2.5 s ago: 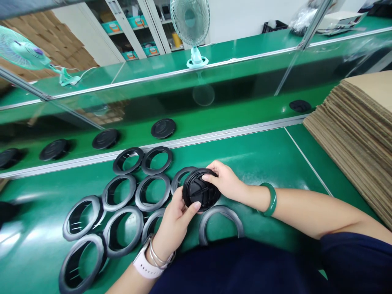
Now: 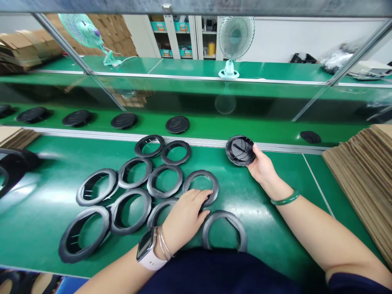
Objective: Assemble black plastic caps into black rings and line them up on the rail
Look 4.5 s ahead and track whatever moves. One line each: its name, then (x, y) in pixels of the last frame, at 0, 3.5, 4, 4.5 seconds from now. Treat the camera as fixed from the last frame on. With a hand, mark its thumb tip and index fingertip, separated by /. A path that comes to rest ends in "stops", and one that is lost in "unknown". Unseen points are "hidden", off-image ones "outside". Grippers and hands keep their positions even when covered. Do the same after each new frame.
black ring with fitted cap: (241, 150) (215, 131) stops
black plastic ring: (200, 188) (206, 192) (210, 190) (233, 172)
left hand: (206, 211)/(213, 194) (203, 193)/(208, 190) (206, 196)/(209, 186) (229, 184)/(227, 179)

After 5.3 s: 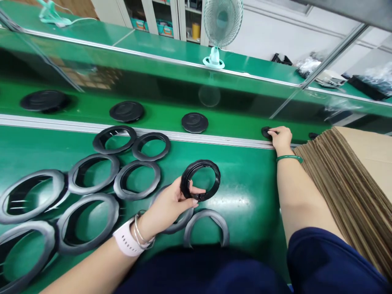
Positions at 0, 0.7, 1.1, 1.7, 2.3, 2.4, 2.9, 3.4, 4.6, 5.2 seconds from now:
black plastic ring: (201, 180) (200, 178) (200, 178) (200, 178) (201, 179) (200, 179) (201, 178) (199, 185) (197, 185) (229, 139)
black plastic cap: (268, 132) (203, 177) (203, 178) (203, 178) (204, 179) (204, 179) (203, 179) (200, 184) (197, 185) (230, 139)
left hand: (200, 200)/(191, 188) (201, 196)/(194, 176) (200, 197)/(192, 180) (200, 197)/(190, 183) (199, 198)/(190, 184) (200, 198)/(190, 183) (202, 198)/(191, 181) (200, 196)/(188, 176) (193, 187)/(187, 177) (211, 252)/(218, 235)
right hand: (271, 130)/(270, 129) (207, 180)/(202, 178) (207, 182)/(200, 182) (206, 180)/(202, 180) (208, 181)/(199, 178) (208, 182)/(197, 173) (203, 181)/(197, 172) (203, 172)/(202, 168) (198, 187)/(201, 174) (234, 136)/(231, 135)

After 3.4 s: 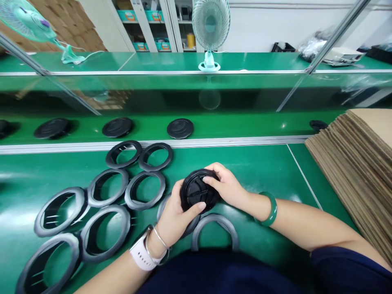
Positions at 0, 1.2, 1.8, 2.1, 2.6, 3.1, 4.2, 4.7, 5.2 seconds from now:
black plastic ring: (200, 191) (199, 192) (228, 143) (231, 140) (232, 138) (232, 140) (216, 125) stops
black plastic ring: (215, 237) (215, 237) (216, 231) (210, 196) (216, 204) (220, 208) (223, 213) (210, 195) (215, 194)
black plastic cap: (200, 190) (199, 191) (228, 142) (232, 139) (232, 138) (232, 139) (216, 125) stops
black plastic cap: (318, 125) (318, 125) (318, 125) (318, 125) (318, 125) (318, 125) (318, 125) (276, 124) (253, 140)
left hand: (203, 202)/(191, 182) (195, 194)/(189, 184) (218, 261)/(225, 242) (209, 221)/(219, 208) (208, 203)/(213, 194) (208, 205)/(215, 195) (210, 206)/(215, 207) (217, 216)/(212, 207) (217, 213)/(212, 204)
right hand: (204, 177)/(203, 174) (202, 193)/(203, 179) (233, 137)/(231, 136) (238, 132)/(234, 133) (238, 132)/(233, 133) (237, 135)/(233, 133) (268, 119)/(265, 111) (274, 124)/(273, 121) (253, 138)/(250, 138)

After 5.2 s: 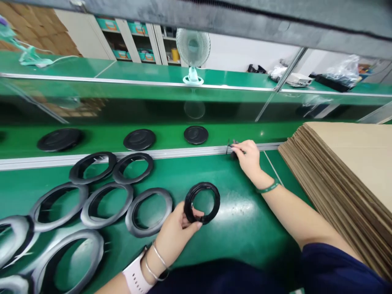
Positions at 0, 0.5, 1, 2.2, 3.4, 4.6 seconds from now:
black plastic ring: (202, 203) (198, 201) (198, 201) (198, 201) (199, 207) (216, 161)
black plastic ring: (149, 212) (149, 212) (149, 212) (149, 212) (149, 212) (206, 225)
black plastic cap: (232, 149) (204, 199) (204, 200) (202, 198) (202, 205) (217, 159)
left hand: (203, 224)/(198, 214) (205, 221)/(193, 208) (205, 220)/(193, 205) (204, 221)/(188, 202) (197, 209)/(192, 206) (196, 240)/(195, 233)
right hand: (234, 147)/(232, 147) (204, 203)/(202, 202) (204, 203)/(203, 203) (206, 187)/(204, 183) (202, 210)/(200, 192) (228, 155)/(220, 155)

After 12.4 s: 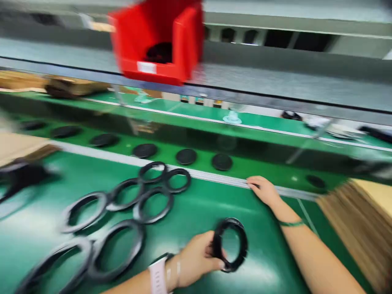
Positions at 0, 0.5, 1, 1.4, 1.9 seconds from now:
black plastic ring: (230, 244) (223, 223) (227, 221) (220, 217) (216, 217)
black plastic cap: (316, 181) (316, 181) (293, 175) (285, 176) (222, 211)
left hand: (227, 273)/(223, 253) (222, 236)/(217, 229) (226, 238)/(220, 227) (221, 234)/(212, 223) (220, 235)/(214, 220)
right hand: (252, 185)/(247, 186) (304, 178)/(305, 171) (294, 175)/(296, 174) (286, 172)/(287, 172) (223, 210)/(220, 211)

